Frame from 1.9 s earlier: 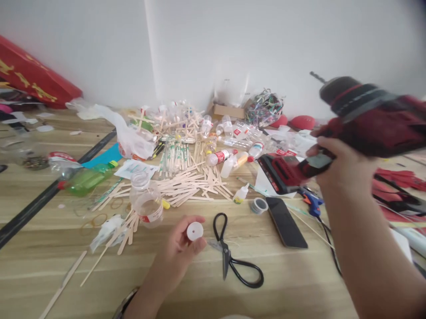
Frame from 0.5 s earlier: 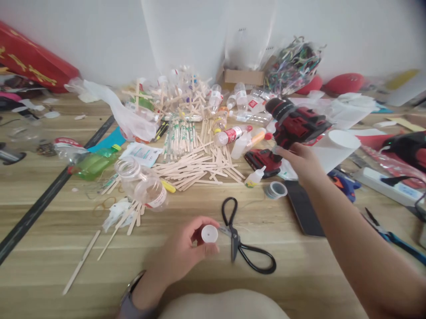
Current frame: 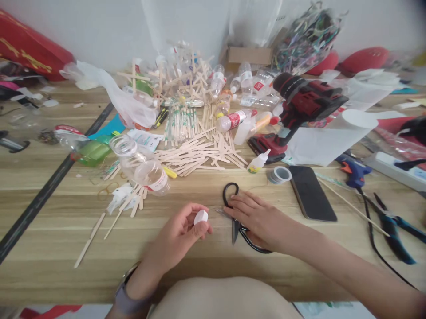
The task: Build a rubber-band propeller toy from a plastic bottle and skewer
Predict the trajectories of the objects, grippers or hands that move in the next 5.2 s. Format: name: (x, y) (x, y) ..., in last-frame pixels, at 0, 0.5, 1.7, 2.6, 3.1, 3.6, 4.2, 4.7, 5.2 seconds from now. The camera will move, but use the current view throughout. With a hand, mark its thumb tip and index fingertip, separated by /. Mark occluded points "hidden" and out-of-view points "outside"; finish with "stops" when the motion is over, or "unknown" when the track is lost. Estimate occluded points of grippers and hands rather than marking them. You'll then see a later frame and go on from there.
white bottle cap with a hole: (201, 218) (193, 215) (193, 205) (194, 207) (195, 206) (199, 206) (199, 204) (201, 207) (202, 212)
black-handled scissors: (238, 223) (231, 224) (232, 231) (229, 232) (227, 229) (230, 224) (234, 222) (233, 223) (237, 227)
left hand: (208, 218)/(207, 215) (184, 203)/(204, 213) (192, 209)/(190, 206) (199, 215)/(196, 205) (201, 212)/(195, 202) (197, 205)/(198, 198) (199, 207)/(198, 196) (201, 209)/(201, 198) (195, 204)/(210, 206)
right hand: (245, 227)/(224, 210) (242, 218)/(227, 217) (221, 245)/(224, 226) (217, 243)/(220, 228) (217, 238)/(223, 227) (224, 229)/(229, 219) (220, 239)/(232, 224) (221, 233)/(232, 221) (228, 236)/(237, 224)

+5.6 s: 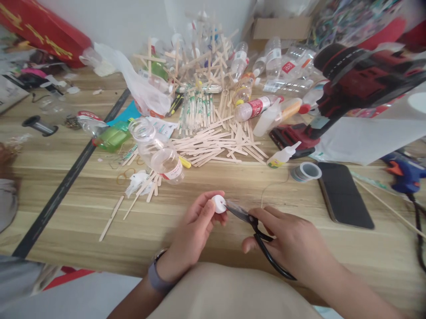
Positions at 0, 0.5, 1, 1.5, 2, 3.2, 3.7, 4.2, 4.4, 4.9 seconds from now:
left hand: (214, 199)/(223, 195) (214, 197)/(227, 197) (216, 193)/(229, 198) (215, 199)/(222, 192) (216, 199)/(228, 196) (214, 198)/(226, 200) (213, 194)/(221, 200) (217, 194)/(227, 206) (214, 191)/(224, 199) (215, 196)/(221, 196)
right hand: (240, 241)/(251, 224) (242, 232)/(255, 221) (245, 230)/(255, 224) (239, 236)/(252, 225) (240, 229)/(253, 222) (241, 236)/(254, 226) (243, 245)/(252, 221) (243, 232)/(254, 217) (244, 236)/(254, 217) (242, 236)/(252, 224)

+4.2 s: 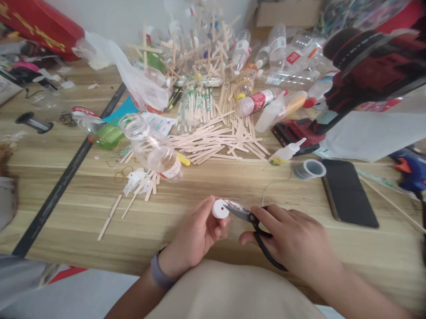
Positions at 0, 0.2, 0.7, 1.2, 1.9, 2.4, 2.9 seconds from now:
left hand: (216, 194)/(227, 207) (213, 191)/(224, 199) (214, 197)/(220, 196) (215, 198)/(223, 200) (215, 194)/(225, 203) (217, 195)/(228, 204) (214, 198)/(222, 198)

